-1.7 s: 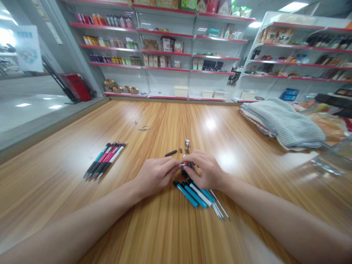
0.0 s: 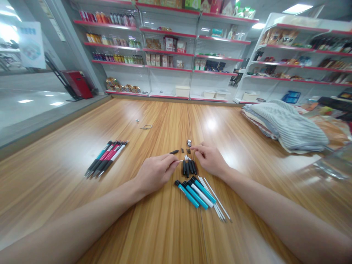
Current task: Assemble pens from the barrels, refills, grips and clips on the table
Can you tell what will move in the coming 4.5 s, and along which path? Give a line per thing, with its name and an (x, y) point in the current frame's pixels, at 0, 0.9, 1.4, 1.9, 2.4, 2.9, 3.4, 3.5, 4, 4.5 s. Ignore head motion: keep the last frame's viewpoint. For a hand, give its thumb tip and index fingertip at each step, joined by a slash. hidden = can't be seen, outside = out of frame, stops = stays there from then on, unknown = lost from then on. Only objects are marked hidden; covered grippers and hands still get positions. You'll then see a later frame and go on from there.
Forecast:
small pen spring: hidden (191, 153) (196, 152) (188, 159) (187, 159) (185, 160) (185, 160) (185, 160) (183, 162) hidden
right hand: (197, 152)/(191, 149) (195, 154)/(194, 155) (200, 152)/(200, 154) (194, 158)/(191, 161) (193, 159)/(191, 161) (192, 160)/(189, 162) (192, 160)/(190, 162) (192, 160)/(189, 161) (190, 162)/(187, 162) (196, 152)/(190, 145)

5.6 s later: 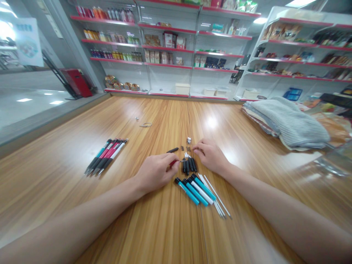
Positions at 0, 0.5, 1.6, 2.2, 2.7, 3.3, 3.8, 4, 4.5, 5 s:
red pen barrel: (172, 164) (172, 163) (172, 163) (175, 164) (176, 160) (168, 148) (171, 150) (171, 151) (180, 158) (174, 157)
small pen spring: (193, 150) (193, 151) (190, 153) (183, 161) hidden hidden hidden hidden hidden (179, 156)
white pen refill: (180, 161) (179, 161) (180, 161) (182, 161) (183, 160) (183, 155) (187, 152) (187, 153) hidden hidden
left hand: (177, 164)/(178, 164) (177, 164)/(178, 164) (177, 164)/(178, 165) (178, 166)/(179, 166) (176, 163)/(183, 155) (173, 152)/(164, 138) (170, 152)/(163, 139) (170, 153)/(164, 140) (174, 162)/(182, 159) (176, 160)/(177, 163)
right hand: (197, 150)/(193, 150) (194, 151)/(194, 153) (197, 153)/(192, 153) (188, 165)/(185, 164) (190, 162)/(189, 163) (190, 160)/(188, 160) (193, 155)/(192, 155) (193, 155)/(192, 156) (189, 161)/(187, 161) (197, 154)/(194, 152)

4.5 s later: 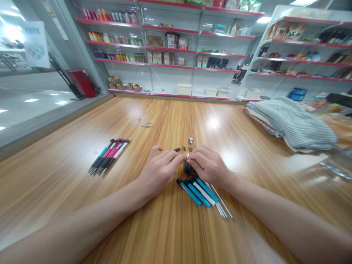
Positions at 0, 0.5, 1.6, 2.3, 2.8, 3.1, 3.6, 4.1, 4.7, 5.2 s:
black pen grip: (197, 165) (197, 165) (195, 156) (195, 153) (193, 158) (192, 159) (192, 159) (189, 160) stops
left hand: (176, 162)/(184, 160) (178, 160)/(178, 163) (178, 163)/(180, 166) (179, 166)/(181, 166) (179, 166)/(181, 167) (178, 165)/(181, 166) (179, 164)/(182, 164) (181, 166)/(185, 158) (181, 166)/(183, 162) (181, 165)/(184, 163)
right hand: (191, 162)/(189, 161) (199, 155)/(196, 153) (196, 159)/(200, 162) (196, 157)/(192, 148) (198, 160)/(195, 154) (198, 163)/(195, 159) (196, 164)/(193, 158) (192, 165)/(192, 159) stops

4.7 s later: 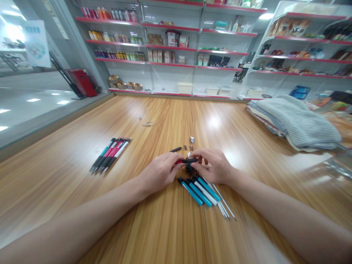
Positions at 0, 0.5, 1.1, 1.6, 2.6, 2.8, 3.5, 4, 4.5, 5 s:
red pen barrel: (179, 162) (179, 161) (179, 162) (179, 162) (180, 162) (180, 162) (180, 162) (185, 151) (179, 147) (178, 152)
black pen grip: (190, 161) (190, 159) (190, 160) (188, 160) (190, 161) (187, 161) (188, 160) (201, 148) (197, 151) (194, 153)
left hand: (183, 165)/(184, 162) (182, 164)/(185, 162) (183, 164)/(185, 162) (183, 165)/(184, 163) (184, 166)/(185, 164) (183, 166)/(185, 164) (183, 165)/(185, 164) (173, 153)/(182, 151) (166, 143)/(177, 143) (178, 155)/(176, 153)
right hand: (194, 165)/(191, 158) (194, 163)/(193, 159) (194, 163)/(191, 158) (194, 163)/(192, 160) (194, 165)/(194, 162) (194, 163)/(197, 165) (193, 161)/(192, 161) (206, 146)/(207, 157) (201, 149)/(203, 159) (199, 153)/(204, 162)

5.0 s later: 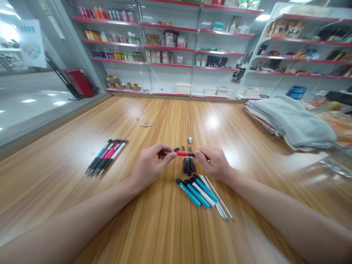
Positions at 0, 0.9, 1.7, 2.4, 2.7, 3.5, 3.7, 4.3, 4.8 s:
red pen barrel: (176, 153) (182, 160) stops
black pen grip: (191, 154) (192, 159) (190, 160) (189, 162) (187, 163) (190, 162) stops
left hand: (176, 156)/(174, 154) (182, 165)/(180, 165) (182, 166)/(182, 166) (181, 167)/(180, 167) (178, 166)/(180, 168) (182, 167)/(182, 166) (182, 167)/(184, 164) (182, 167)/(183, 165) (182, 167)/(181, 165)
right hand: (196, 153)/(202, 162) (191, 163)/(188, 159) (188, 165)/(187, 162) (189, 166)/(188, 164) (192, 165)/(188, 165) (189, 166)/(188, 162) (190, 166)/(188, 160) (191, 165)/(188, 160) (191, 164)/(191, 160)

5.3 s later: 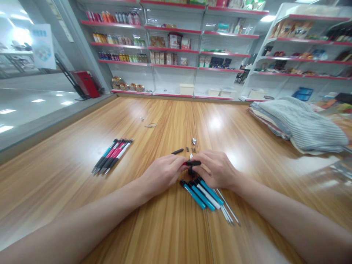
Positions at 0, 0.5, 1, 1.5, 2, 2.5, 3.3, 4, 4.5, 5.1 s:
left hand: (188, 168)/(186, 169) (187, 170)/(184, 171) (184, 165)/(183, 162) (185, 165)/(182, 166) (185, 166)/(184, 164) stops
right hand: (196, 167)/(197, 166) (196, 168)/(201, 169) (203, 156)/(204, 155) (201, 155)/(200, 156) (198, 161)/(194, 159) (200, 161)/(193, 158) (198, 160)/(197, 161) stops

